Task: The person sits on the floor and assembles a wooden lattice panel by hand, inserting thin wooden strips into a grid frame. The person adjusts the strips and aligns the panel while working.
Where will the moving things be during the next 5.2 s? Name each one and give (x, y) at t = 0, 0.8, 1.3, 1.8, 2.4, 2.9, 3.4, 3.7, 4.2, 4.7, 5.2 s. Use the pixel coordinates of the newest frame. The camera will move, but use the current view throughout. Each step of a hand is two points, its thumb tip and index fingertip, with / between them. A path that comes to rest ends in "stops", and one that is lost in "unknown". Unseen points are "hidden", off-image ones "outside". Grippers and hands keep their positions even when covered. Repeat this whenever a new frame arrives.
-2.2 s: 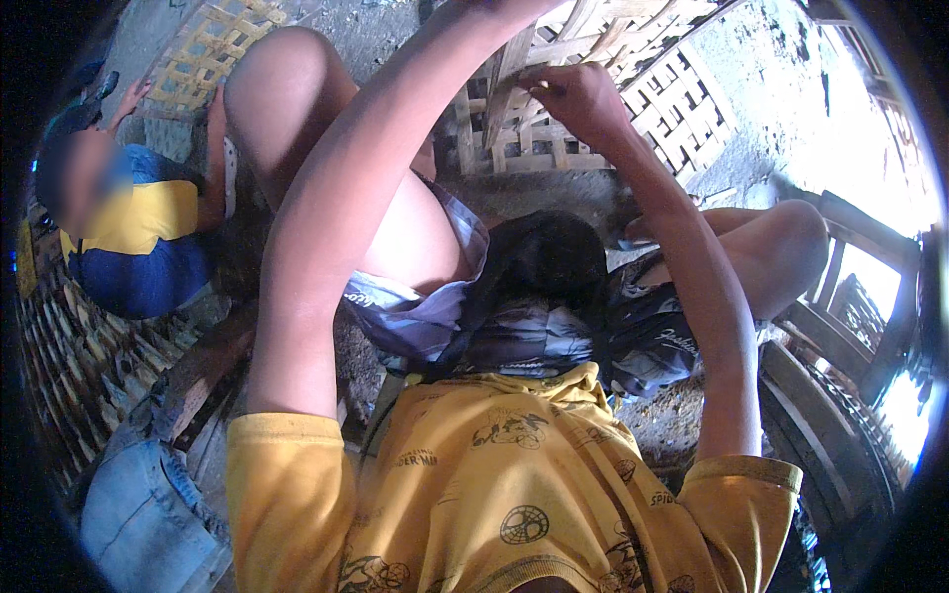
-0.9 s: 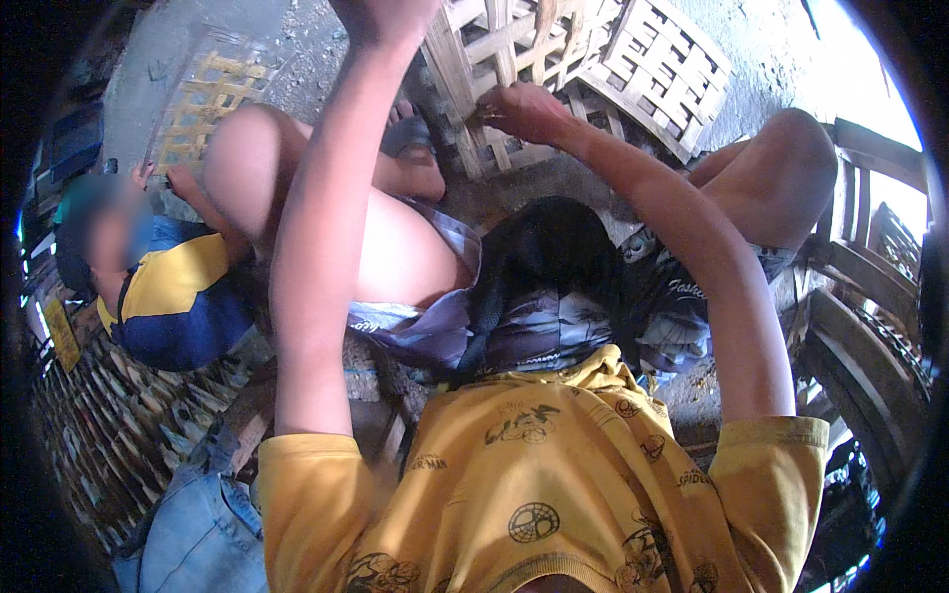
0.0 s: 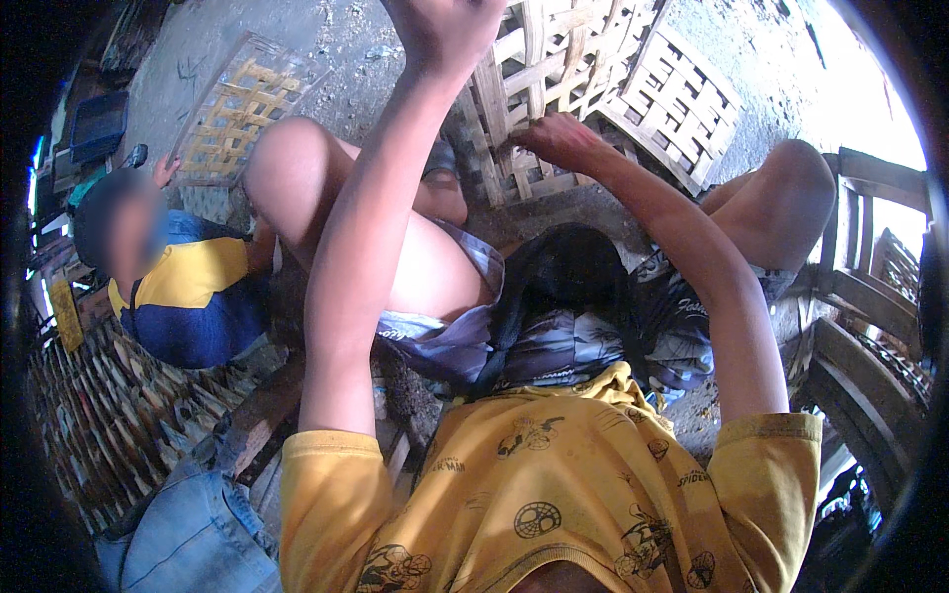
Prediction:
framed wooden lattice panel: (560, 52) (555, 58) (556, 73) (561, 60) (586, 18) outside outside outside stops
small thin wooden stick: (515, 139) (528, 145) (515, 150) hidden hidden (499, 60) (500, 38) (496, 38) (501, 55) (506, 60) (508, 70)
right hand: (525, 142)/(512, 140) (539, 150)/(543, 143) (530, 165)/(527, 158) (516, 145)/(505, 133) (517, 84)/(515, 80) (522, 78)/(526, 74) (522, 53)/(520, 58) (507, 48)/(516, 68) (509, 60)/(512, 90) (509, 68)/(523, 87) (515, 81)/(526, 95)

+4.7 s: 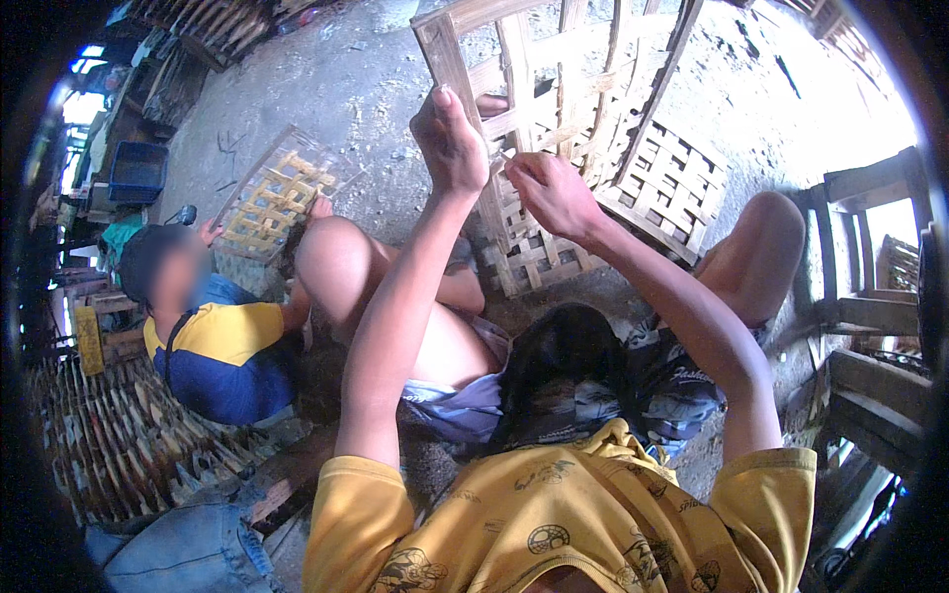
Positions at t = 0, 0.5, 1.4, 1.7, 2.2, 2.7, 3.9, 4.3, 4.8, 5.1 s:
framed wooden lattice panel: (560, 101) (558, 98) (566, 92) (557, 90) (562, 92) (569, 94) (585, 83) (591, 95) (595, 112) (594, 112)
small thin wooden stick: (504, 163) (507, 171) (521, 145) (520, 144) (507, 166) (514, 152) hidden hidden hidden hidden
left hand: (436, 87)/(495, 108) (434, 84)/(493, 101) (452, 85)/(503, 99) (441, 84)/(496, 100) (442, 89)/(502, 104) (441, 88)/(500, 104) (483, 105)/(494, 85) (508, 108)/(511, 90) (506, 94)/(500, 82) (505, 80)/(470, 52)
right hand: (507, 170)/(520, 185) (513, 181)/(524, 193) (507, 156)/(504, 152) (526, 147)/(527, 142) (515, 170)/(504, 158) (518, 159)/(514, 147) (546, 121)/(549, 88) (571, 110)/(547, 79) (663, 91)/(654, 66) (641, 68)/(646, 52)

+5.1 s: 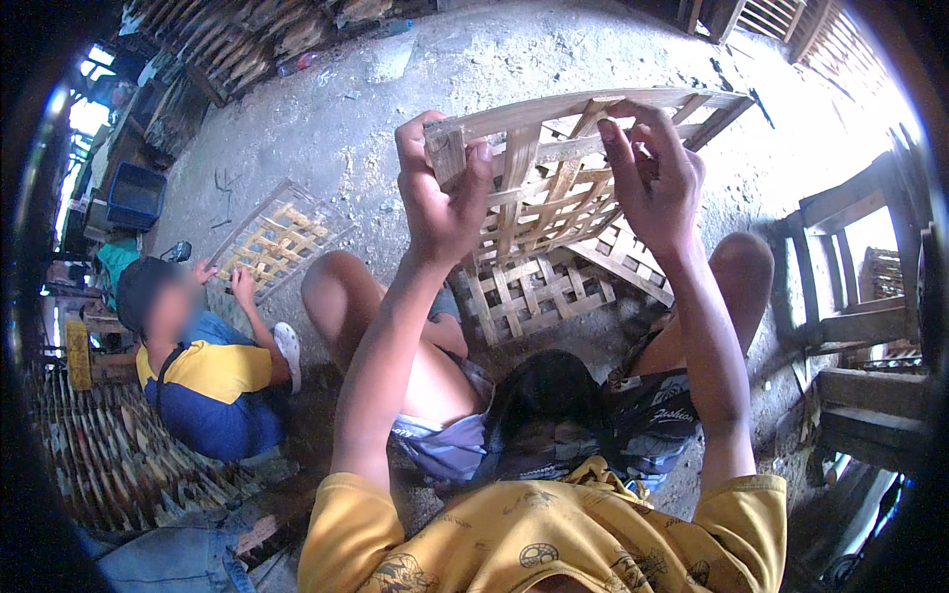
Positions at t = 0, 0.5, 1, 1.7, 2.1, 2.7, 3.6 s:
framed wooden lattice panel: (560, 175) (596, 163) (591, 158) (592, 158) (593, 159) (587, 161) (582, 167)
small thin wooden stick: hidden (557, 175) (548, 196) (556, 169) (493, 146) (498, 149) (454, 155)
left hand: (482, 147)/(451, 121) (445, 178)/(455, 138) (405, 157)/(428, 167) (438, 170)/(462, 150) (433, 174)/(468, 153) (435, 177)/(467, 153) (408, 167)/(448, 150)
right hand: (603, 130)/(608, 114) (498, 166)/(486, 157) (520, 166)/(520, 167) (535, 165)/(537, 146) (532, 166)/(519, 142) (531, 178)/(526, 146) (493, 205)/(470, 159)

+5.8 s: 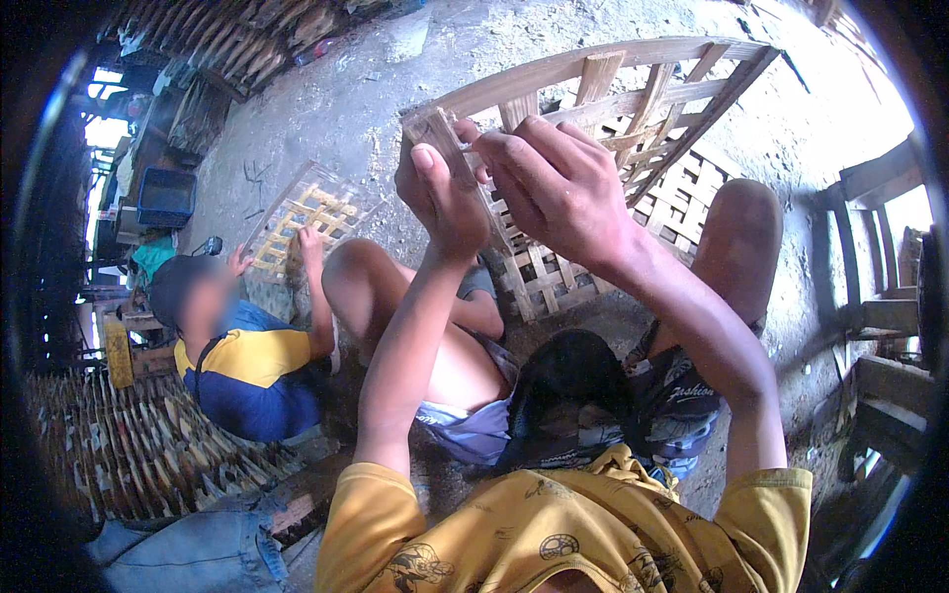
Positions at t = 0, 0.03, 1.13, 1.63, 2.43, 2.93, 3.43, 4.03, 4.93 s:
framed wooden lattice panel: (596, 130) (596, 128) (579, 102) (573, 140) (578, 131) (560, 127) (544, 165) (566, 149) (568, 133)
small thin wooden stick: (466, 147) (466, 146) (493, 113) (697, 17) (750, 28) (683, 44) (617, 97) (535, 170) (543, 170)
left hand: (411, 151)/(463, 128) (409, 147)/(462, 124) (399, 132)/(437, 116) (443, 132)/(445, 132) (448, 101)/(442, 96) (459, 82)/(455, 77) (486, 82)/(462, 60) (508, 91)/(508, 68) (452, 93)/(492, 88)
right hand: (500, 162)/(485, 143) (501, 160)/(487, 141) (513, 120)/(513, 106) (713, 40)/(713, 19) (749, 42)/(749, 26) (673, 44)/(684, 40) (620, 91)/(623, 120) (521, 197)/(532, 186) (518, 176)/(523, 189)

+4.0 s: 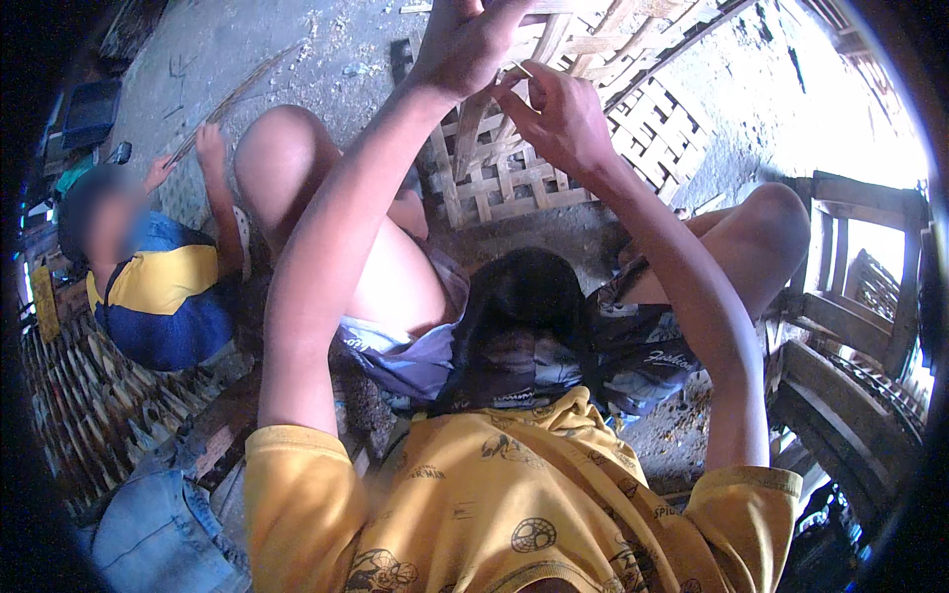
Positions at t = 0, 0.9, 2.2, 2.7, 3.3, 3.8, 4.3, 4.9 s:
framed wooden lattice panel: (586, 52) (590, 36) (587, 22) (614, 11) (606, 11) (681, 41) (686, 32) (676, 45)
small thin wooden stick: (520, 70) (535, 70) hidden (536, 45) (596, 31) (680, 23) (664, 48) (729, 134)
left hand: outside outside outside outside outside (547, 10)/outside (562, 22)/outside (553, 33)/(542, 19)
right hand: (497, 96)/(511, 86) (505, 69)/(503, 87) (498, 66)/(498, 50) (494, 51)/(492, 46) outside outside outside (659, 11)/outside

